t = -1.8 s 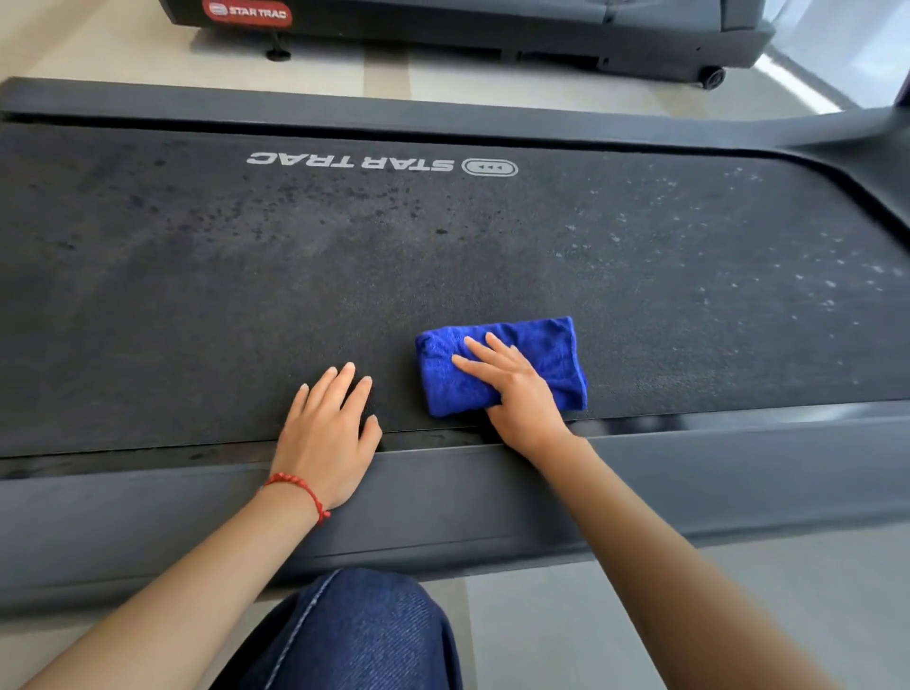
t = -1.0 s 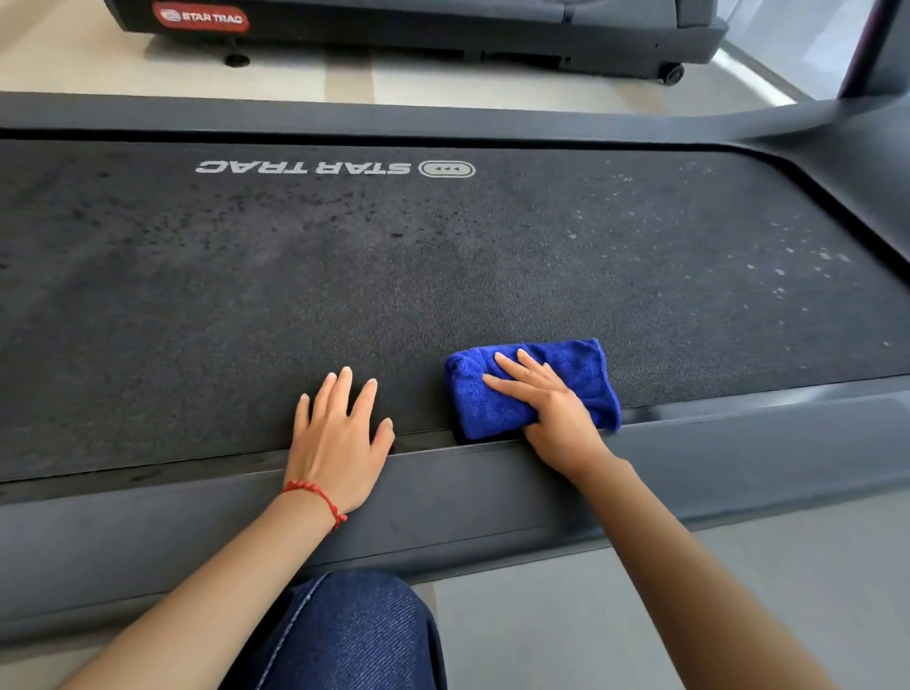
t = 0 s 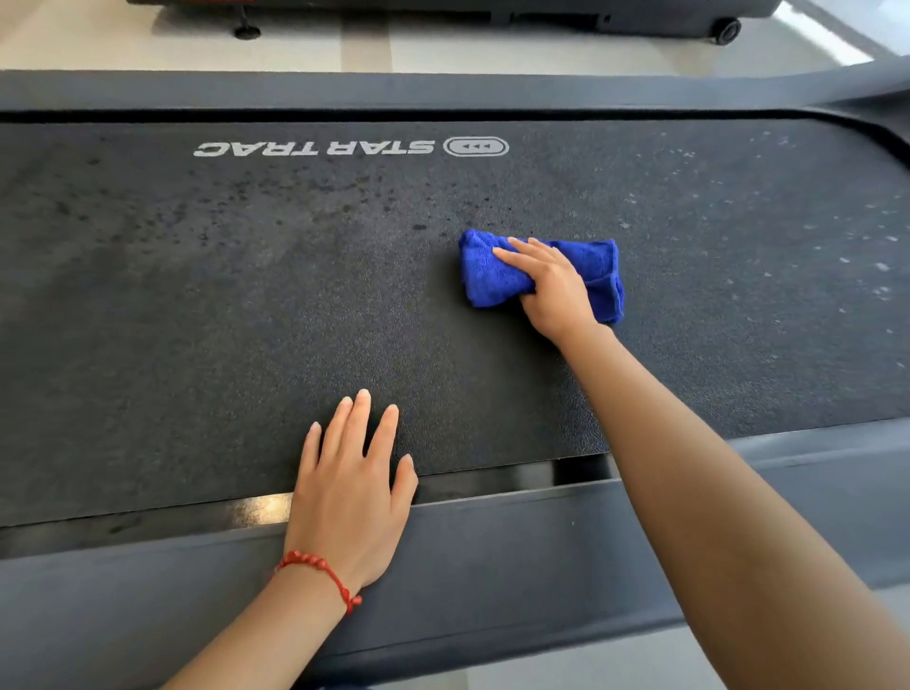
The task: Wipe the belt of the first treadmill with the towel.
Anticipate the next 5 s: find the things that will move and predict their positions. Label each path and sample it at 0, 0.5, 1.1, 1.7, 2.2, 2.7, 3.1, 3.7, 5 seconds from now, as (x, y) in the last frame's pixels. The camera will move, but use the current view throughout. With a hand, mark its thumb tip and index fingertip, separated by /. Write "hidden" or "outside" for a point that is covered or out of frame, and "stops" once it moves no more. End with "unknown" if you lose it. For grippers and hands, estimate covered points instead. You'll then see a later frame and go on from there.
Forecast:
blue towel: (542, 275) (538, 265) (544, 361) (571, 396) (659, 409) (667, 403) (657, 373) (631, 291) (660, 350)
left hand: (403, 453)/(384, 422) (403, 456)/(384, 425) (410, 468)/(389, 432) (404, 485)/(392, 431) (513, 470)/(487, 435) (587, 436)/(540, 409) (571, 440)/(530, 409) (568, 437)/(530, 408) (560, 430)/(540, 382)
right hand: (537, 291)/(500, 248) (528, 285)/(495, 242) (544, 392)/(497, 334) (580, 428)/(519, 370) (666, 432)/(602, 377) (663, 417)/(612, 364) (647, 382)/(607, 332) (625, 304)/(590, 261) (655, 380)/(610, 330)

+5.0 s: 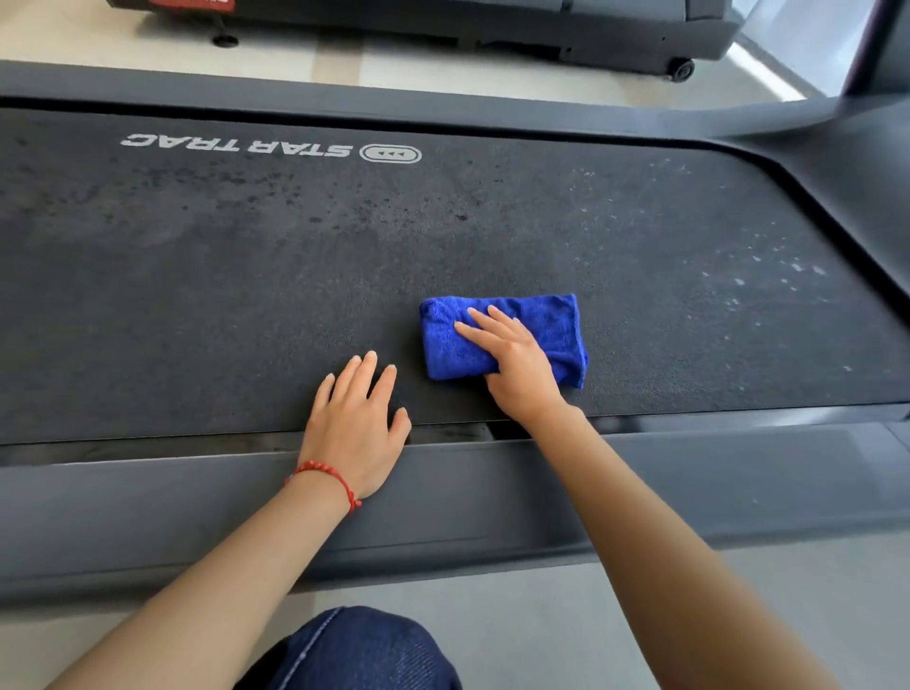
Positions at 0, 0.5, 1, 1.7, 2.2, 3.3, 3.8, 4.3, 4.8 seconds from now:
blue towel: (503, 339) (518, 386) (575, 387) (562, 298) (559, 253) (563, 367) (594, 371) (666, 366) (669, 367)
left hand: (397, 402)/(388, 359) (402, 404)/(388, 364) (461, 394)/(451, 353) (462, 405)/(447, 385) (460, 402)/(446, 376) (456, 414)/(448, 389) (495, 405)/(481, 377) (572, 397)/(551, 371) (596, 398)/(563, 376)
right hand: (499, 366)/(460, 318) (529, 415)/(471, 366) (587, 414)/(531, 361) (562, 315)/(526, 275) (555, 266)/(526, 230) (568, 395)/(524, 343) (606, 400)/(551, 349) (667, 386)/(623, 343) (663, 384)/(631, 337)

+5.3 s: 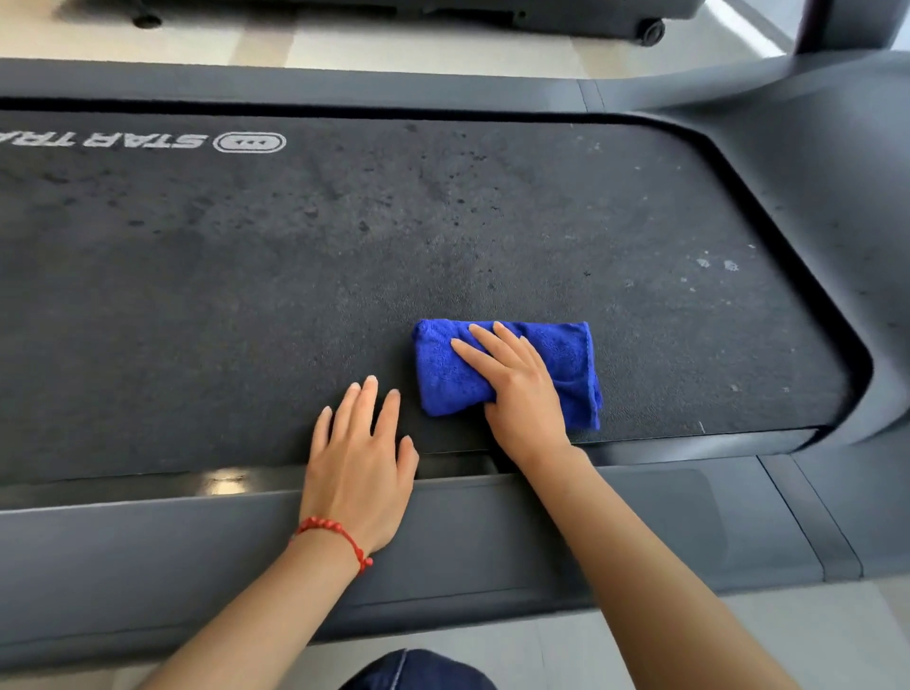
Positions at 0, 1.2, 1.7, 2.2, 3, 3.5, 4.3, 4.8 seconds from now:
blue towel: (508, 371) (496, 253) (508, 348) (533, 410) (622, 402) (610, 337) (597, 238) (604, 283)
left hand: (403, 437)/(387, 410) (400, 432)/(387, 403) (401, 428)/(390, 385) (396, 439)/(387, 402) (500, 432)/(477, 408) (497, 429)/(477, 407) (495, 425)/(479, 391) (498, 426)/(478, 398)
right hand: (498, 388)/(460, 340) (483, 270)/(455, 229) (502, 373)/(462, 325) (539, 446)/(481, 389) (622, 423)/(573, 366) (607, 352)/(568, 303) (588, 248)/(564, 209) (601, 308)/(567, 260)

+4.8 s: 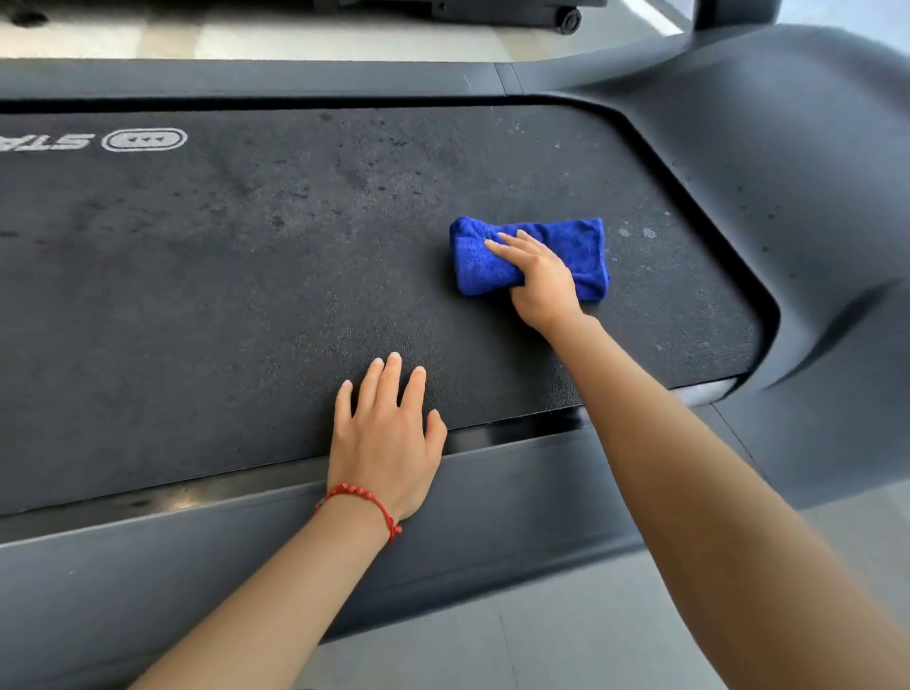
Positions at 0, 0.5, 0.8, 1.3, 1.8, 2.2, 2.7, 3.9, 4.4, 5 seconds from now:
blue towel: (529, 258) (529, 338) (537, 363) (627, 358) (653, 343) (649, 310) (643, 258) (647, 258) (665, 326) (677, 350)
left hand: (429, 410)/(411, 385) (428, 419)/(409, 382) (440, 414)/(421, 396) (515, 400)/(497, 372) (595, 402)/(559, 385) (593, 403)/(559, 383) (591, 404)/(559, 378) (594, 401)/(560, 378) (592, 401)/(556, 379) (597, 401)/(566, 376)
right hand: (528, 283)/(491, 238) (532, 370)/(489, 314) (553, 397)/(494, 340) (641, 385)/(581, 334) (650, 352)/(608, 311) (645, 319)/(606, 282) (643, 267)/(606, 228) (643, 280)/(606, 238) (665, 353)/(617, 302) (688, 368)/(637, 332)

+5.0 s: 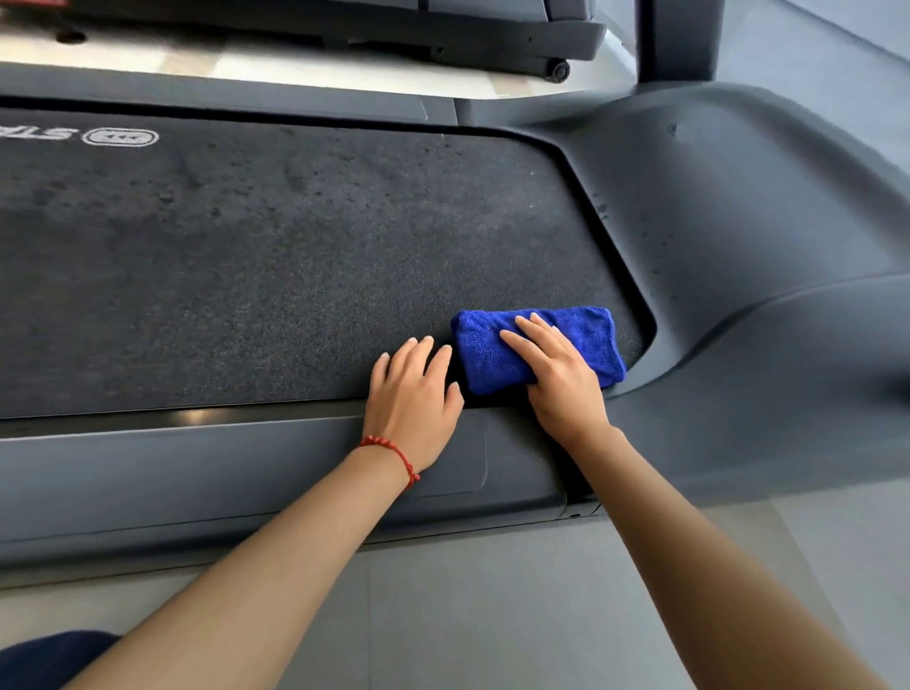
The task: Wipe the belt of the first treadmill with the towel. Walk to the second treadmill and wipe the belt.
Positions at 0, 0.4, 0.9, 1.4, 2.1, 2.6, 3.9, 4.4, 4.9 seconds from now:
blue towel: (539, 350) (528, 354) (455, 379) (375, 385) (7, 393) hidden hidden hidden hidden
left hand: (451, 386)/(440, 366) (415, 380)/(410, 361) (324, 406)/(331, 386) (130, 426)/(181, 405) unknown
right hand: (544, 365)/(509, 332) (538, 363)/(503, 332) (501, 354)/(453, 335) (450, 323)/(388, 314) (190, 324)/outside unknown

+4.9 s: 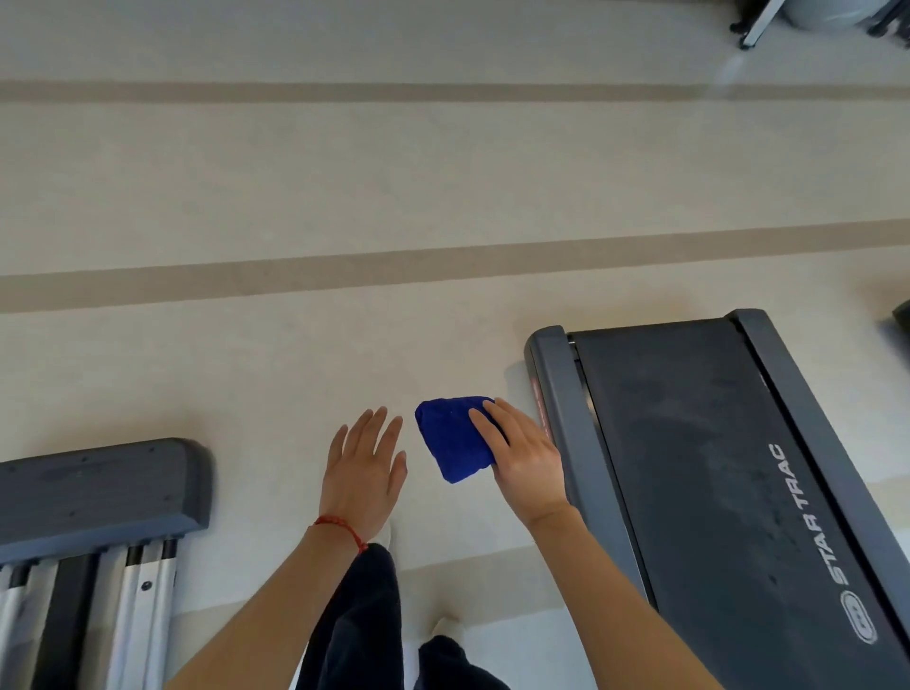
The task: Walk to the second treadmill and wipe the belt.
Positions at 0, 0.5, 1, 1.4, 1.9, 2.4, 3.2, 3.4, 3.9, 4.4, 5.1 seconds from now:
blue towel: (466, 435) (407, 309) (424, 242) (451, 192) (455, 145) (443, 96) (500, 62) (519, 71) (554, 66) (613, 86) (692, 99)
left hand: (399, 435)/(390, 440) (340, 297)/(339, 318) (369, 226)/(364, 251) (403, 170)/(395, 198) (417, 114)/(410, 145) (413, 72)/(406, 97) (481, 30)/(469, 61) (507, 31)/(495, 62) (543, 36)/(536, 60) (598, 58)/(595, 74) (687, 67)/(683, 83)
right hand: (486, 454)/(476, 411) (429, 326)/(417, 286) (441, 262)/(434, 222) (466, 214)/(459, 169) (466, 169)/(464, 127) (453, 118)/(451, 78) (504, 82)/(511, 50) (519, 89)/(530, 61) (546, 86)/(570, 53) (604, 104)/(629, 77) (679, 113)/(709, 94)

